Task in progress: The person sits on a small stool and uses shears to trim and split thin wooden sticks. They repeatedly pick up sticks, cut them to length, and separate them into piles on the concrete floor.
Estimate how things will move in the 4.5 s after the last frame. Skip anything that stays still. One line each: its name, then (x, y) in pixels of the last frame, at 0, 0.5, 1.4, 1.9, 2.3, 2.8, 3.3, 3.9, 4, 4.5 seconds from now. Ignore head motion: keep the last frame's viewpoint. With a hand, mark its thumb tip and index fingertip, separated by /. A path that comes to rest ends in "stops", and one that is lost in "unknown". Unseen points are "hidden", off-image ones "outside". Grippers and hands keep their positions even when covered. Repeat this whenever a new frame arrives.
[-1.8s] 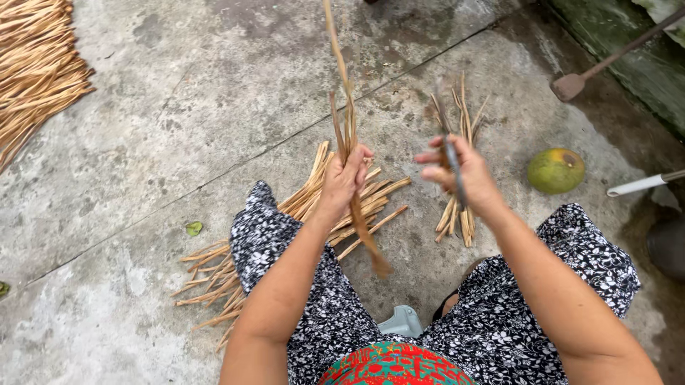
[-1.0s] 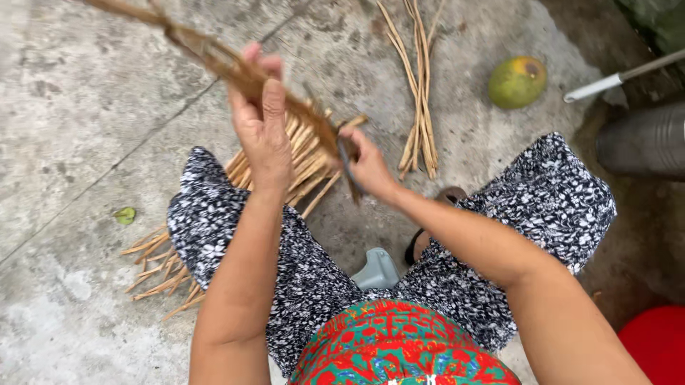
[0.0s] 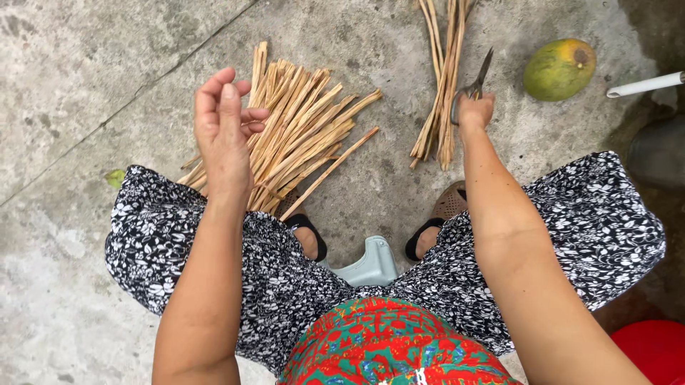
metal shears: (475, 90) (505, 46) outside outside outside (532, 38) (460, 58) (530, 50) (493, 79) (433, 88)
small bunch of dried stalks: hidden hidden (280, 125) (268, 76) (294, 70) (329, 102) (329, 103) (313, 99) (308, 96) (294, 93)
left hand: (228, 89)/(230, 74) (288, 123)/(285, 116) (292, 121)/(282, 108) (288, 58)/(278, 60) (313, 61)/(325, 50) (337, 113)/(355, 105) (337, 117)/(350, 102) (325, 108)/(341, 96) (319, 104)/(333, 92) (319, 103)/(324, 87)
right hand: (458, 81)/(477, 80) outside/(501, 18) (566, 7)/(569, 3) outside (507, 22)/outside (492, 64)/(512, 5) (458, 88)/(464, 34) (474, 99)/(490, 40) (457, 111)/(470, 53) (415, 138)/(426, 81)

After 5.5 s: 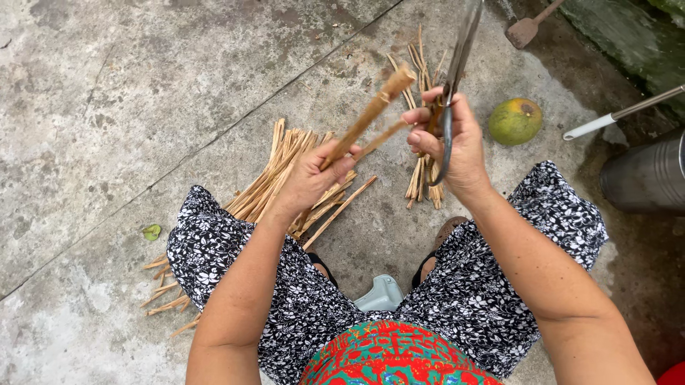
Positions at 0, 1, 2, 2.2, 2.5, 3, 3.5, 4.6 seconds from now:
metal shears: (447, 98) (461, 103) (431, 133) (426, 136) (422, 135) (418, 137) (423, 113) (454, 102)
small bunch of dried stalks: (337, 155) (362, 166) (337, 153) (337, 153) (337, 153) (331, 151) (326, 143) (345, 125)
left hand: (353, 162)/(361, 152) (370, 174)/(385, 178) (340, 146)/(361, 153) (340, 148)/(353, 156) (339, 151)/(353, 159) (333, 148)/(336, 166) (347, 148)/(348, 146) (304, 100)/(326, 96)
right hand: (411, 134)/(426, 103) (423, 123)/(444, 90) (412, 158)/(425, 115) (409, 168)/(420, 123) (405, 169)/(414, 128) (401, 163)/(407, 138) (403, 142)/(407, 117) (430, 109)/(438, 94)

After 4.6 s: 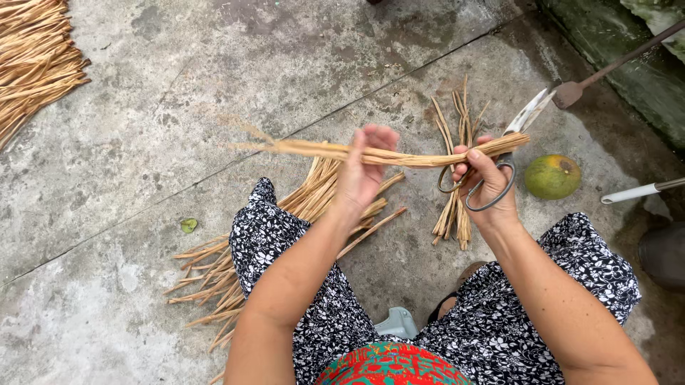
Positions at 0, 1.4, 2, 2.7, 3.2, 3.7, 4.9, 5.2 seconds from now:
metal shears: (498, 152) (523, 106) (441, 148) (439, 151) (369, 208) (438, 186) (353, 184) (361, 182)
small bunch of dried stalks: (391, 157) (356, 160) (357, 170) (355, 172) (314, 168) (431, 172) (480, 185) (480, 185)
left hand: (357, 130)/(376, 130) (360, 172)/(367, 173) (364, 176)/(367, 177) (361, 173)/(362, 175) (292, 144)/(313, 152) (313, 148)/(302, 133) (365, 172)/(370, 180) (373, 163)/(379, 173)
right hand: (473, 154)/(483, 142) (492, 114)/(508, 92) (425, 171)/(437, 139) (418, 168)/(428, 149) (359, 231)/(365, 204) (419, 186)/(432, 171) (353, 210)/(364, 178) (291, 297)/(292, 282)

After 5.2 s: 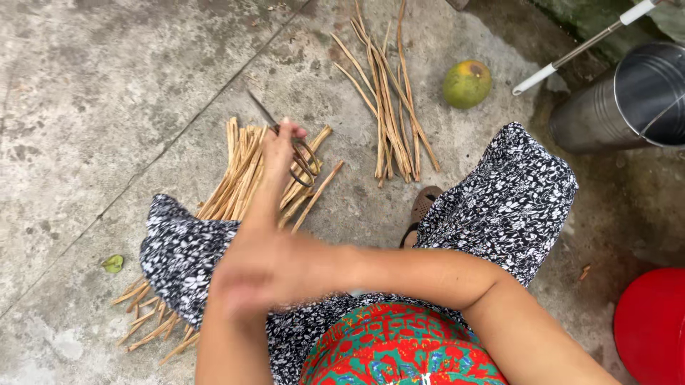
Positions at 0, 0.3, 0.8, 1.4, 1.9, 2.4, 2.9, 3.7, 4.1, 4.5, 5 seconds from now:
metal shears: (285, 139) (302, 131) (298, 130) (295, 125) (293, 124) (290, 125) (319, 146) (355, 134) (352, 141) (350, 140) (355, 125)
bunch of thick, bent dried stalks: hidden hidden hidden hidden hidden hidden hidden hidden (232, 185) (234, 180) (223, 127)
left hand: (289, 114)/(300, 123) (309, 108)/(313, 116) (304, 105)/(307, 115) (301, 100)/(305, 111) (298, 101)/(303, 111) (294, 100)/(302, 109) (314, 118)/(338, 119) (223, 157)/(205, 156) (234, 192)/(214, 170) (243, 180)/(229, 175) (238, 119)/(242, 107)
right hand: (243, 292)/(238, 277) outside outside outside outside outside (342, 172)/(342, 138) (348, 156)/(355, 133) (352, 158)/(353, 144) (350, 154)/(350, 141) (344, 151)/(343, 134)

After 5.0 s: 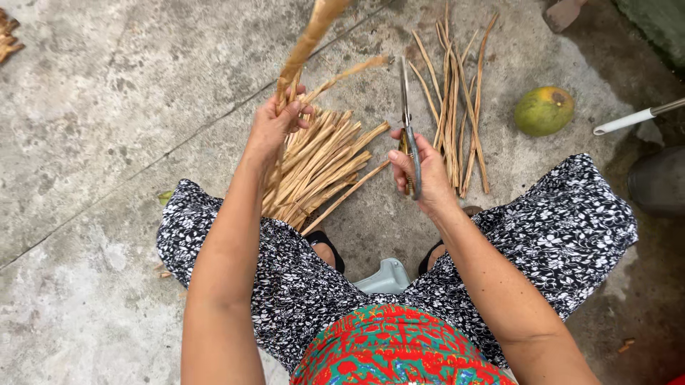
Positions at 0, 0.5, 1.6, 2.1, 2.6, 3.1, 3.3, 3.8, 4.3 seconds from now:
metal shears: (408, 130) (429, 138) (448, 110) (473, 107) (439, 138) (412, 131) (408, 131) (428, 113) (466, 104)
bunch of thick, bent dried stalks: (285, 105) (373, 153) (381, 150) (373, 150) (307, 118) (302, 131) (298, 131) (328, 144) (367, 157)
left hand: (300, 100)/(306, 91) (371, 160)/(384, 174) (383, 159)/(398, 149) (383, 159)/(388, 148) (320, 117)/(324, 113) (317, 132)/(320, 128) (314, 132)/(318, 128) (336, 147)/(344, 149) (364, 166)/(376, 172)
right hand: (390, 153)/(394, 137) (404, 137)/(409, 113) (419, 128)/(443, 100) (440, 119)/(469, 95) (419, 149)/(433, 109) (399, 166)/(412, 122) (399, 163)/(406, 126) (400, 142)/(416, 103) (424, 121)/(450, 93)

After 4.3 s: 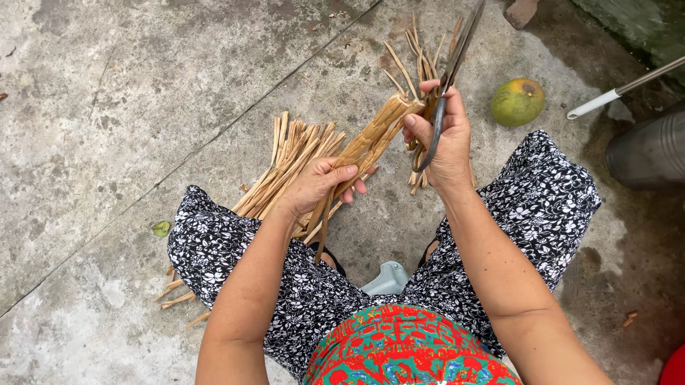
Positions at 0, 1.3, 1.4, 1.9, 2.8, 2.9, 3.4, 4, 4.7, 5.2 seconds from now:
metal shears: (441, 96) (450, 113) (412, 143) (372, 157) (348, 168) (339, 176) (323, 171) (326, 164) (328, 146) (368, 135)
bunch of thick, bent dried stalks: (355, 158) (202, 124) (196, 130) (180, 143) (167, 149) (183, 143) (236, 126) (255, 124) (264, 127) (210, 108)
left hand: (354, 168)/(366, 172) (195, 107)/(212, 99) (179, 113)/(195, 103) (153, 133)/(165, 119) (142, 139)/(150, 122) (160, 131)/(169, 114) (216, 113)/(228, 97) (233, 110)/(248, 99) (253, 111)/(272, 104) (259, 100)/(272, 96)
right hand: (405, 117)/(425, 88) (429, 121)/(432, 106) (391, 156)/(394, 140) (358, 167)/(359, 160) (335, 177)/(335, 173) (325, 190)/(328, 181) (310, 194)/(321, 170) (313, 188)/(325, 158) (315, 171)/(329, 146) (346, 142)/(353, 126)

